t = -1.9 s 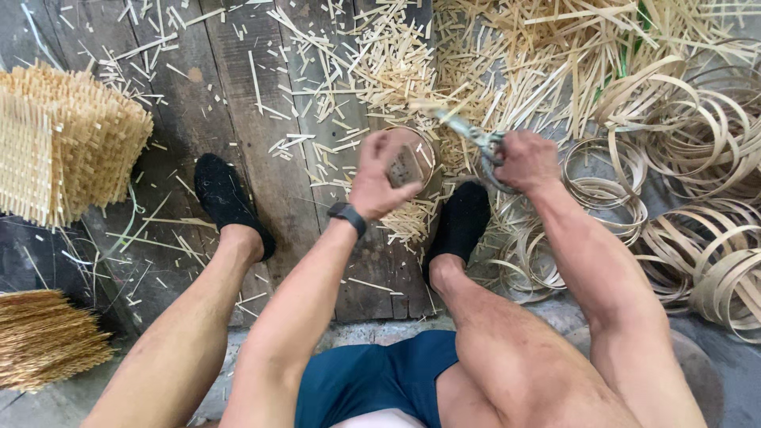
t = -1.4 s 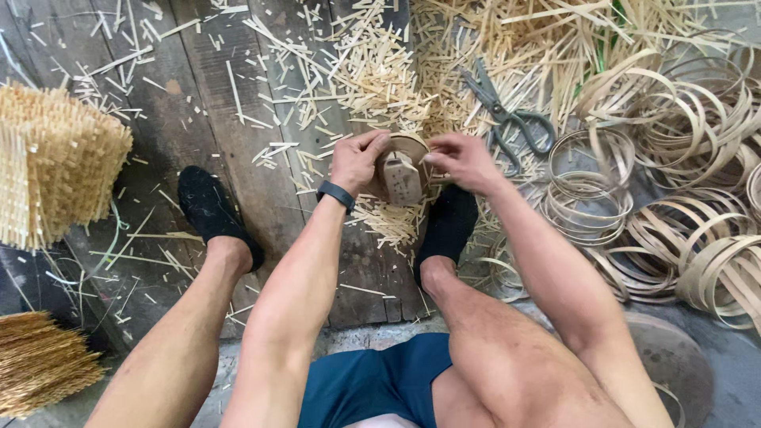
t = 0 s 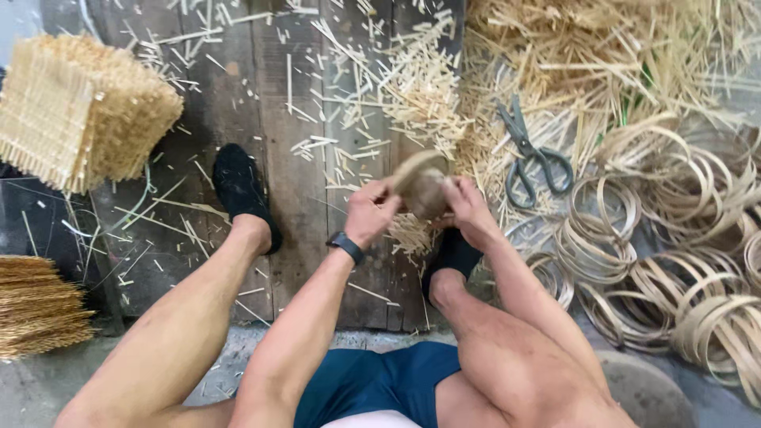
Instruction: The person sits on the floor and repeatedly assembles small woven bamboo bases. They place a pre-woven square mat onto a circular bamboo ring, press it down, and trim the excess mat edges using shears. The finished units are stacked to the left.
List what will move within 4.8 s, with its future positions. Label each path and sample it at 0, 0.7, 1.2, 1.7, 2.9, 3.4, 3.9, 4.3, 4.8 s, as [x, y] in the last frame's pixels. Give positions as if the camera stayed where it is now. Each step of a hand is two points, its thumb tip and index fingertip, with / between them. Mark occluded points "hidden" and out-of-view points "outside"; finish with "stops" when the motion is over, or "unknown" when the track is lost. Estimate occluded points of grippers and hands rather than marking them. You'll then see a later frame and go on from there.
round wooden mold with block handle: [426, 190] [445, 203] [439, 208] [445, 212] [447, 211] [448, 211] [442, 194] [441, 169] [411, 170]
round woven bamboo tray: [416, 175] [368, 161] [314, 65] outside outside outside outside outside hidden
stack of woven bamboo mats: [86, 112] [86, 112] [86, 112] [113, 106] [115, 105] [145, 123] [202, 152] [179, 167] [179, 167]
left hand: [394, 195]/[393, 180] [342, 125]/[346, 139] [295, 107]/[306, 111] [167, 142]/[183, 141] [178, 131]/[176, 133] [205, 149]/[205, 148] [270, 173]/[272, 172] [115, 150]/[115, 148] [146, 203]/[134, 203]
right hand: [446, 186]/[439, 186] [457, 207]/[451, 196] [453, 214]/[451, 197] [461, 216]/[456, 200] [462, 215]/[456, 197] [465, 216]/[458, 199] [460, 201]/[452, 183] [461, 188]/[460, 165] [429, 190]/[432, 179]

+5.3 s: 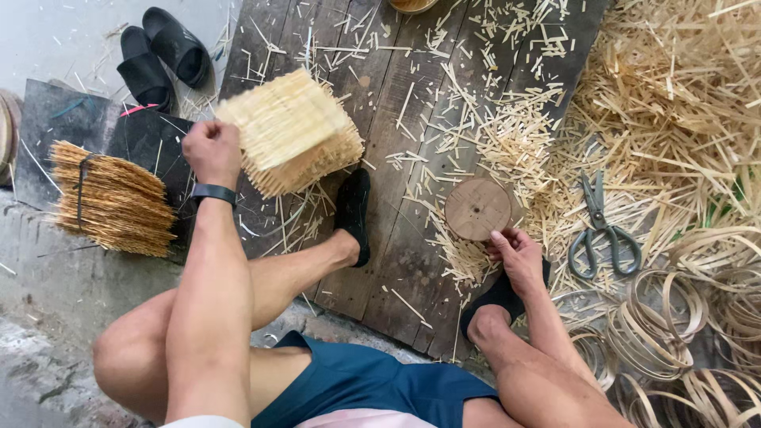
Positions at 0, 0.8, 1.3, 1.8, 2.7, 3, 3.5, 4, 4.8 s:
square woven bamboo mat: [283, 119] [486, 202] [480, 211] [475, 211] [477, 208] [481, 208] stops
square woven bamboo mat: [283, 121] [480, 200] [392, 83] stops
left hand: [229, 128]/[227, 128] [435, 175]/[432, 170] [414, 162]/[376, 147] [440, 209]/[434, 200] [453, 243]/[446, 242] [453, 240]/[447, 241] [457, 242]/[452, 243] [456, 243]/[450, 242] [470, 269]/[467, 271]
right hand: [495, 235]/[495, 235] [511, 221]/[507, 216] [504, 223]/[510, 222] [500, 224]/[506, 225] [502, 222]/[509, 222] [518, 211]/[553, 204] [494, 181]/[495, 180] [508, 183]/[498, 184] [693, 264]/[706, 264]

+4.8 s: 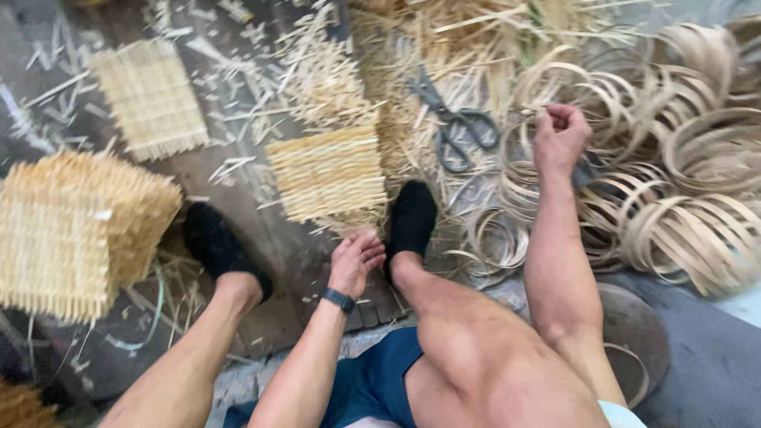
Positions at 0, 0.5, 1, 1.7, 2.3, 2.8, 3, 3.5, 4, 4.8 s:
thin bamboo ring: hidden [565, 98] [512, 191] [370, 353] [340, 276] [314, 226] [307, 224] [308, 200] [327, 174] [333, 169]
left hand: [367, 233]/[367, 234] [382, 235]/[384, 236] [451, 214]/[461, 193] [240, 226]/[321, 256] [255, 164]/[312, 210] [253, 184]/[266, 204] [257, 183]/[264, 205] [253, 165]/[264, 178] [290, 178]/[287, 173] [303, 179]/[292, 169]
right hand: [539, 110]/[548, 104] [581, 105]/[582, 107] [555, 194]/[544, 198] [332, 291]/[324, 290] [296, 236]/[284, 231] [344, 172]/[336, 185] [345, 171]/[351, 208] [350, 178]/[345, 181] [362, 163]/[365, 156] [363, 153]/[367, 149]

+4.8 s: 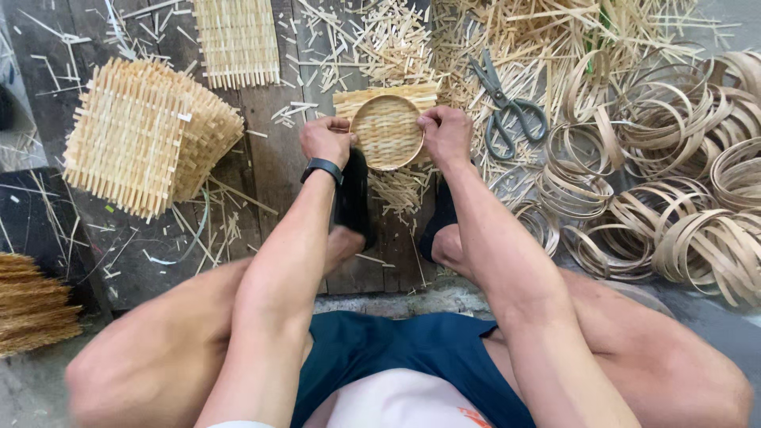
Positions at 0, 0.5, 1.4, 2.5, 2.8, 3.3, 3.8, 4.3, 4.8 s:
gray metal shears: [504, 105] [504, 105] [504, 105] [504, 105] [504, 105] [504, 105] [504, 105] [501, 116] [471, 128]
round wooden mold with block handle: hidden hidden hidden hidden hidden hidden [404, 136] [414, 122] [418, 115]
square woven bamboo mat: [386, 127] [386, 127] [398, 114] [391, 115] [394, 128] [390, 124] [410, 151] [424, 112] [425, 103]
thin bamboo ring: [386, 132] [385, 132] [394, 123] [389, 122] [392, 133] [389, 130] [401, 125] [414, 119] [417, 112]
left hand: [354, 137]/[346, 126] [349, 129]/[344, 128] [385, 81]/[387, 81] [383, 79]/[381, 85] [378, 81]/[363, 69] [354, 113]/[344, 99] [375, 168]/[387, 156] [428, 145]/[411, 94] [434, 136]/[403, 87]
right hand: [421, 119]/[425, 116] [418, 123]/[422, 119] [380, 156]/[382, 170] [417, 101]/[419, 94] [382, 71]/[387, 78] [387, 66]/[390, 69] [528, 156]/[533, 151] [499, 152]/[513, 136] [475, 145]/[498, 129]

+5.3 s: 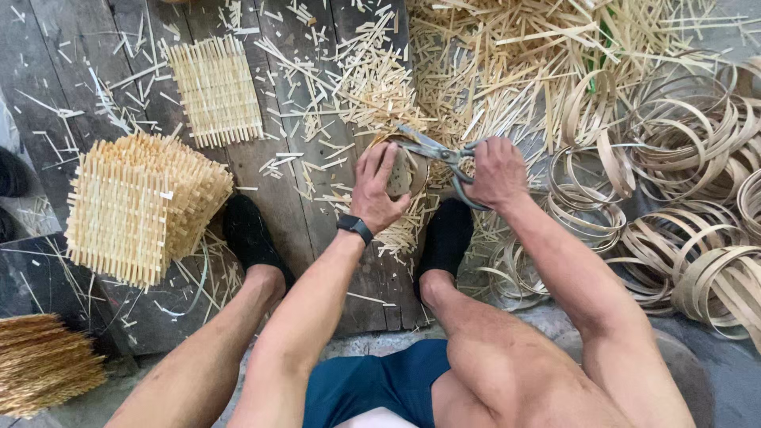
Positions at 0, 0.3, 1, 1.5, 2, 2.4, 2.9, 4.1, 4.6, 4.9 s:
gray metal shears: [449, 158] [454, 157] [451, 159] [450, 157] [445, 153] [445, 153] [499, 133] stops
round wooden mold with block handle: [401, 170] [388, 166] [389, 171] [379, 171] [383, 168] [391, 171] [395, 169] [396, 166] [412, 189] [397, 198]
square woven bamboo mat: [397, 166] [389, 164] [387, 170] [378, 168] [383, 164] [389, 168] [394, 168] [396, 166] [402, 175] [393, 179]
thin bamboo ring: [396, 168] [389, 165] [387, 170] [378, 168] [383, 164] [389, 168] [394, 168] [396, 166] [402, 175] [393, 179]
left hand: [404, 192]/[390, 140] [404, 183]/[375, 147] [380, 191]/[393, 155] [401, 194]/[369, 155] [403, 191]/[390, 158] [396, 194]/[388, 153] [408, 193]/[393, 153] [376, 188]/[381, 186] [380, 199]/[377, 182] [381, 173]/[383, 168]
right hand: [472, 169]/[490, 159] [467, 167]/[489, 155] [473, 164]/[488, 156] [467, 167]/[488, 151] [459, 164]/[482, 152] [459, 166]/[483, 152] [500, 160]/[523, 141] [421, 176]/[422, 184] [416, 189]/[425, 172] [390, 207]/[413, 187]

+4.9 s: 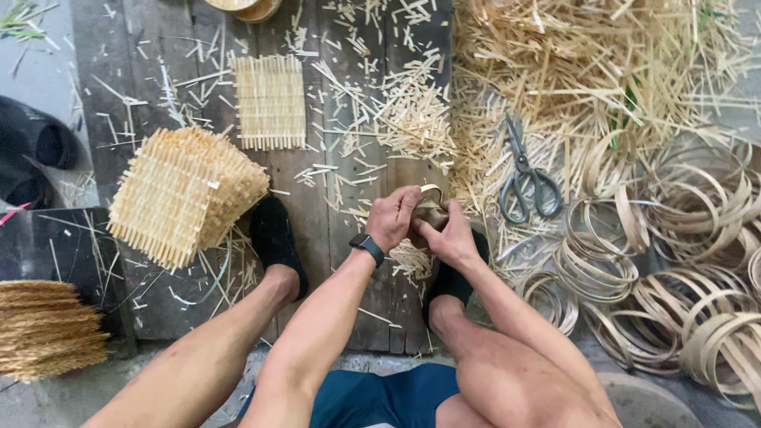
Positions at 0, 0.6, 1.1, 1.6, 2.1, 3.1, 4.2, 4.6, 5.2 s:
round wooden mold with block handle: [429, 215] [452, 210] [403, 204] [402, 205] [401, 201] hidden hidden hidden hidden
square woven bamboo mat: [423, 199] [308, 95] [275, 46] outside hidden hidden hidden hidden hidden
square woven bamboo mat: [270, 102] [270, 102] [270, 102] [277, 102] [395, 135] [407, 203] stops
thin bamboo ring: [423, 199] [308, 95] [275, 46] outside hidden hidden hidden hidden hidden
left hand: [417, 191]/[417, 186] [258, 108]/[287, 103] [395, 186]/[392, 183] [319, 136]/[292, 125] [350, 193]/[360, 180] [375, 215]/[357, 201] [398, 239]/[396, 238] stops
right hand: [417, 224]/[440, 209] [466, 213]/[467, 202] [425, 192]/[411, 195] [435, 219]/[427, 221] [475, 181]/[452, 182] [439, 198]/[447, 188] stops

